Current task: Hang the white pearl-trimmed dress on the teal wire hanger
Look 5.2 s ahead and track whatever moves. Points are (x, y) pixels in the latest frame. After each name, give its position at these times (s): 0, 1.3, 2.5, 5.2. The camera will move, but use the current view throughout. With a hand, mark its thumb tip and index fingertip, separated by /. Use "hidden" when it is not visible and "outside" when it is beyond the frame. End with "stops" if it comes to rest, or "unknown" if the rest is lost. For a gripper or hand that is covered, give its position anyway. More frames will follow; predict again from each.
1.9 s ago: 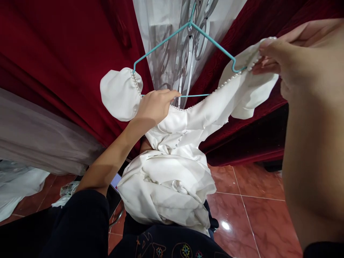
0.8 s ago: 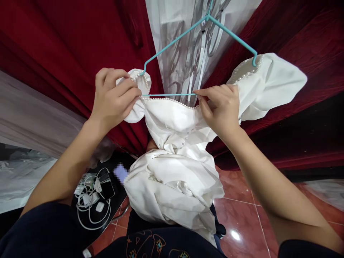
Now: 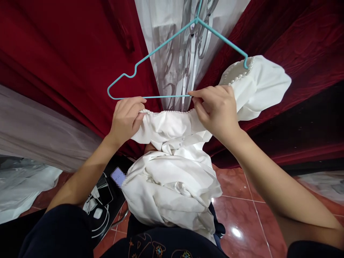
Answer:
teal wire hanger: (192, 63) (186, 65) (203, 64) (189, 62)
left hand: (143, 114)/(145, 113) (147, 105)/(145, 109) (115, 100)/(117, 99) (147, 76)/(160, 70)

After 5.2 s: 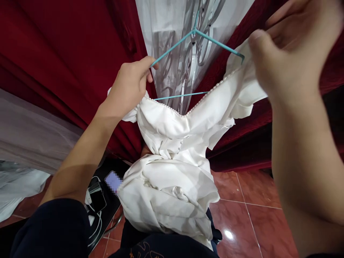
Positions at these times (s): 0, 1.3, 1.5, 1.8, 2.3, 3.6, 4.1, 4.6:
teal wire hanger: (191, 67) (193, 70) (192, 69) (191, 68) (186, 68) (201, 68) (200, 68) (193, 69)
left hand: (148, 78)/(162, 74) (136, 117)/(140, 116) (141, 102)/(149, 102) (150, 100)/(157, 99) (140, 99)/(148, 100) unknown

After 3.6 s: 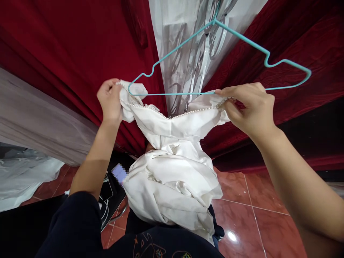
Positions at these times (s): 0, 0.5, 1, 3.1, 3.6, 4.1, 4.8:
teal wire hanger: (212, 62) (211, 61) (203, 63) (198, 63) (202, 65) (204, 65) (208, 64)
right hand: (228, 101)/(215, 98) (228, 102)/(216, 98) (247, 111)/(250, 111) (248, 58)/(264, 55) (203, 103)/(198, 98) (202, 102)/(196, 102) (204, 102)/(202, 102)

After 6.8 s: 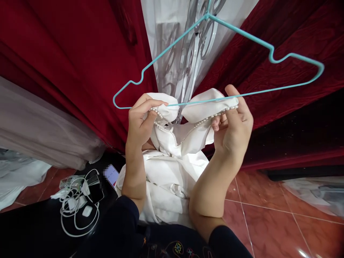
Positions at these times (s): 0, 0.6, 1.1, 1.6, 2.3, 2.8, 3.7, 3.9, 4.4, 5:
white pearl-trimmed dress: (170, 162) (168, 157) (166, 155) (173, 156) (176, 155) (175, 156) (172, 159) (170, 159) (170, 156) (171, 156)
teal wire hanger: (207, 63) (210, 63) (209, 63) (206, 63) (199, 63) (196, 64) (200, 65) (202, 66) (205, 63) (199, 65)
left hand: (162, 108)/(169, 108) (129, 109)/(123, 105) (143, 56)/(139, 45) (161, 98)/(169, 95) (153, 93)/(158, 101) (155, 93)/(154, 102) (159, 102)/(166, 104) (155, 110)/(165, 113) (143, 89)/(136, 78) (115, 93)/(121, 102)
right hand: (227, 104)/(229, 91) (220, 103)/(225, 101) (218, 102)/(220, 102) (218, 99)/(218, 98) (280, 100)/(291, 100) unknown

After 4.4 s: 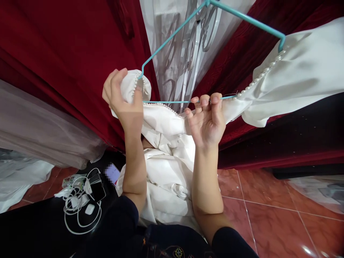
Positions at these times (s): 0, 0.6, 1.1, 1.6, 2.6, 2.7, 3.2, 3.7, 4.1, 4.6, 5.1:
teal wire hanger: (206, 54) (200, 57) (194, 54) (185, 55) (189, 55) (191, 55) (205, 56) (212, 56) (209, 54) (208, 55) (192, 54)
left hand: (140, 86)/(132, 74) (112, 91)/(119, 100) (152, 99)/(161, 99) (147, 101)/(158, 104) (145, 99)/(154, 101) (146, 98)/(154, 101) (155, 97)/(161, 100) (124, 103)/(125, 96) (118, 48)/(123, 30) (160, 100)/(170, 105) (144, 89)/(149, 102)
right hand: (221, 98)/(210, 105) (219, 94)/(206, 100) (216, 93)/(202, 91) unknown

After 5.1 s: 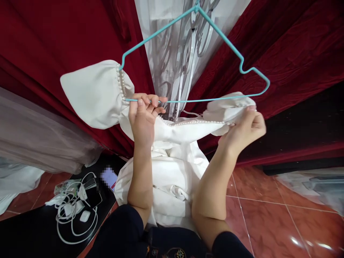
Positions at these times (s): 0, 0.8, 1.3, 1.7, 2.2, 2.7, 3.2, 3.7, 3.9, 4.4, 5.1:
teal wire hanger: (190, 60) (189, 62) (189, 60) (194, 62) (201, 61) (199, 63) (189, 64) (187, 64) (189, 61) (181, 64) (189, 61)
left hand: (144, 93)/(148, 105) (140, 89)/(143, 103) (143, 92)/(145, 104) (147, 96)/(151, 106) (145, 103)/(137, 97) (93, 85)/(85, 74) (148, 102)/(155, 96) (161, 105)/(157, 105) (160, 103)/(158, 107) (155, 99)/(150, 102) (152, 97)/(147, 100)
right hand: (255, 106)/(242, 122) (294, 84)/(304, 103) (275, 79)/(266, 87) (208, 103)/(194, 101) (217, 101)/(206, 108) (213, 103)/(200, 109) (216, 98)/(203, 105) (210, 97)/(199, 104) (208, 97)/(198, 99) (237, 75)/(252, 62) (219, 110)/(219, 105)

